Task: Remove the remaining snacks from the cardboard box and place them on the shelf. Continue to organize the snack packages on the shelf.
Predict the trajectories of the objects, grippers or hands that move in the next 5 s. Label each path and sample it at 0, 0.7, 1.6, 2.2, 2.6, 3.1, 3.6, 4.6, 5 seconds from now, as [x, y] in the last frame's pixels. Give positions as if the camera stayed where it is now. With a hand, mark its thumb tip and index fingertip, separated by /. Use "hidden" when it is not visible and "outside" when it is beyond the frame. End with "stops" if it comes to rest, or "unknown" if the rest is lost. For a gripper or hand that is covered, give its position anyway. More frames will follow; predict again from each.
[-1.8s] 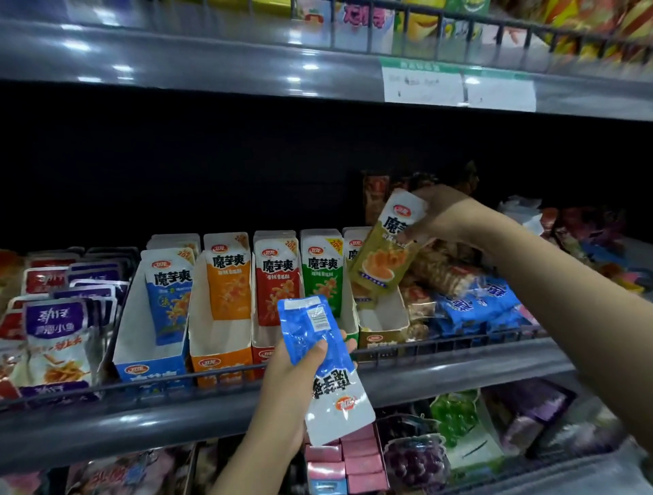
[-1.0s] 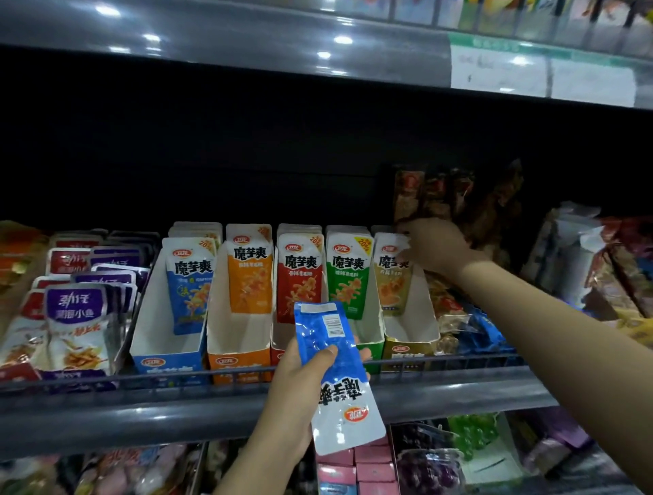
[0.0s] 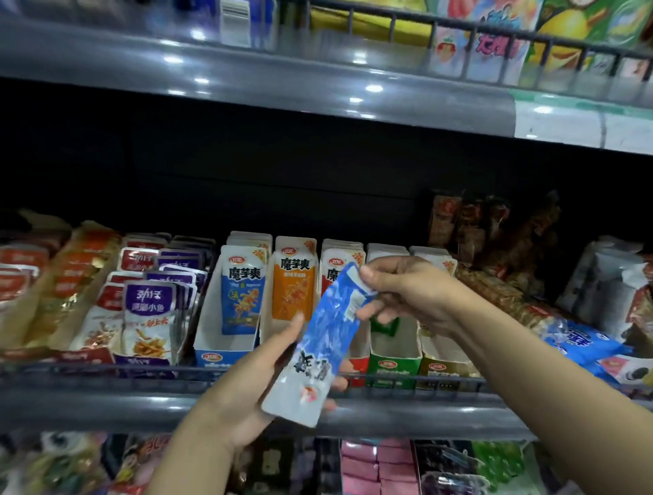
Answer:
blue konjac snack packet: [320, 345] [271, 293] [245, 285] [242, 292] stops
left hand: [318, 324]/[344, 333] [243, 312]/[236, 293] [236, 334]/[217, 307] [231, 342]/[213, 309] outside outside outside outside outside
right hand: [351, 272]/[347, 283] [283, 297]/[292, 290] [247, 261]/[260, 239] [260, 287]/[269, 262] outside outside outside outside outside

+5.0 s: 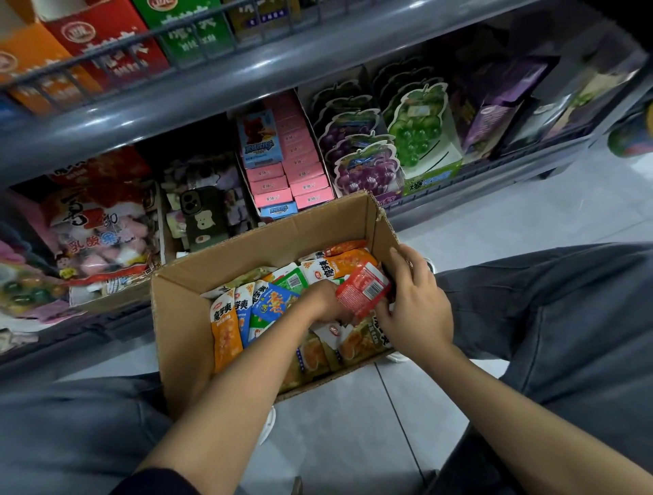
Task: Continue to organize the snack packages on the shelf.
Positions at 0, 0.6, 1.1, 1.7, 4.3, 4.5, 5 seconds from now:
blue konjac snack packet: hidden [333, 279] [277, 251] [263, 212] outside outside outside
red konjac snack packets: [359, 294] [297, 261] [205, 242] [158, 238] outside outside outside
left hand: [360, 324]/[349, 308] [322, 271]/[314, 264] [241, 231]/[237, 229] [193, 226]/[193, 214] outside outside outside
right hand: [378, 300]/[394, 252] [374, 292]/[393, 249] [289, 259]/[329, 212] [249, 210]/[248, 209] outside outside outside

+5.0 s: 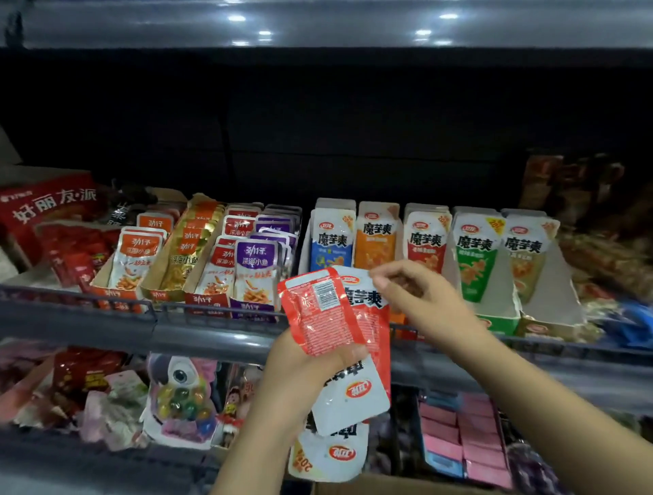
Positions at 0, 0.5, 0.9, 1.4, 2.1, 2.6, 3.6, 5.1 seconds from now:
red konjac snack packets: [337, 350] [458, 488] outside outside outside outside outside [467, 454]
left hand: [370, 351]/[358, 327] [483, 486]/[484, 466] outside outside outside/[452, 481] outside outside [476, 431]/[466, 402]
right hand: [371, 281]/[367, 279] [511, 450]/[519, 389] outside/[488, 428] [510, 455]/[530, 411] [536, 469]/[521, 423] outside [511, 490]/[494, 478] outside/[488, 457]

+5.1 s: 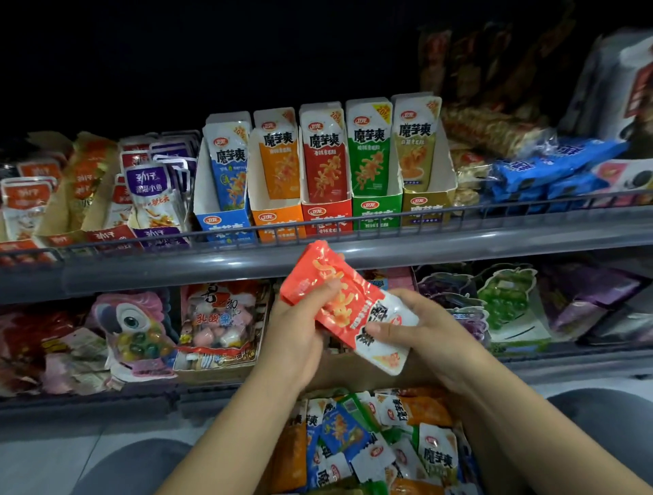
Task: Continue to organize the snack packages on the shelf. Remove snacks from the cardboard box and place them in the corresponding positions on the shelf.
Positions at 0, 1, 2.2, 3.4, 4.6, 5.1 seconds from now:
red konjac snack packets: [348, 307] [356, 163] [325, 161] stops
orange konjac snack packets: hidden hidden hidden [438, 415] [445, 434] [449, 444]
left hand: [343, 283]/[339, 264] [339, 189]/[297, 155] [326, 232]/[323, 197] [406, 440]/[390, 405] [432, 458]/[431, 451] [426, 469]/[426, 461]
right hand: [365, 333]/[367, 307] [368, 154]/[379, 132] [324, 139]/[315, 97] [472, 445]/[490, 397] [466, 457]/[485, 408] [469, 457]/[486, 408]

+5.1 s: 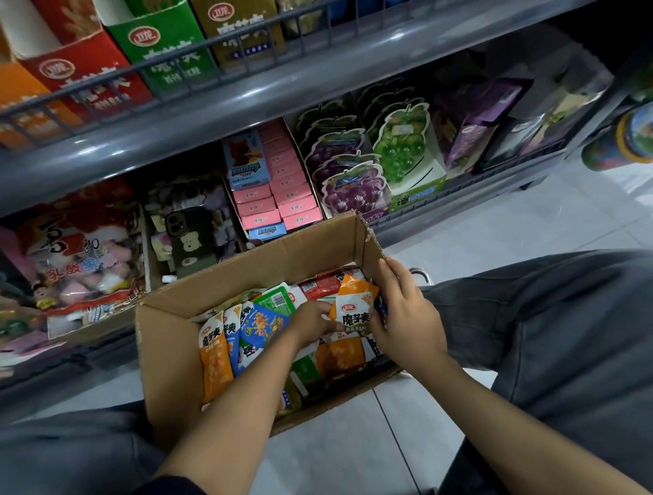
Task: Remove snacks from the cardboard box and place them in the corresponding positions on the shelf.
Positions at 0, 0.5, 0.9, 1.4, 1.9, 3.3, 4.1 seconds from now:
orange konjac snack packets: [354, 304] [310, 278] [295, 295] [308, 278] [284, 293] [281, 267] [196, 167]
gold konjac snack packet: hidden [332, 258] [294, 224] [236, 285] [250, 380] [213, 294] [116, 187]
left hand: [343, 328]/[345, 322] [318, 264]/[316, 258] [281, 242]/[280, 230] [215, 279]/[207, 262] [250, 350]/[260, 321] [234, 268]/[236, 254] [165, 177]/[147, 151]
right hand: [369, 310]/[380, 263] [358, 300]/[381, 252] [295, 306]/[347, 232] [304, 259]/[311, 251] [278, 274]/[278, 252] [276, 245]/[277, 231] [174, 149]/[186, 113]

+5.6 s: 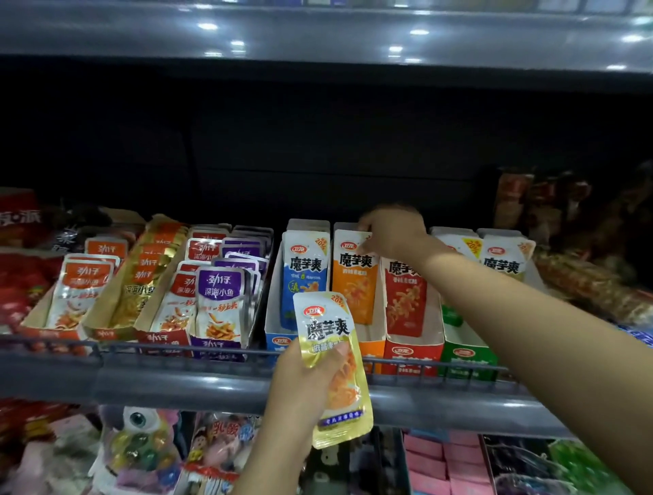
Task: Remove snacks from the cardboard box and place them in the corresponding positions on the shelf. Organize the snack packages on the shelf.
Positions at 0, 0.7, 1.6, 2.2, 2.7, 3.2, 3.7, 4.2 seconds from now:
gold konjac snack packet: [334, 367] [337, 368] [495, 318] [503, 282] [495, 285] stops
left hand: [345, 345]/[340, 334] [352, 346]/[347, 334] [500, 386]/[496, 364] [521, 378]/[505, 345] [513, 383]/[503, 336] [532, 462]/[516, 396] outside outside
right hand: [355, 242]/[359, 229] [352, 238]/[350, 237] [525, 288]/[530, 271] [525, 251]/[520, 235] [528, 242]/[518, 224] [602, 431]/[580, 385] outside outside

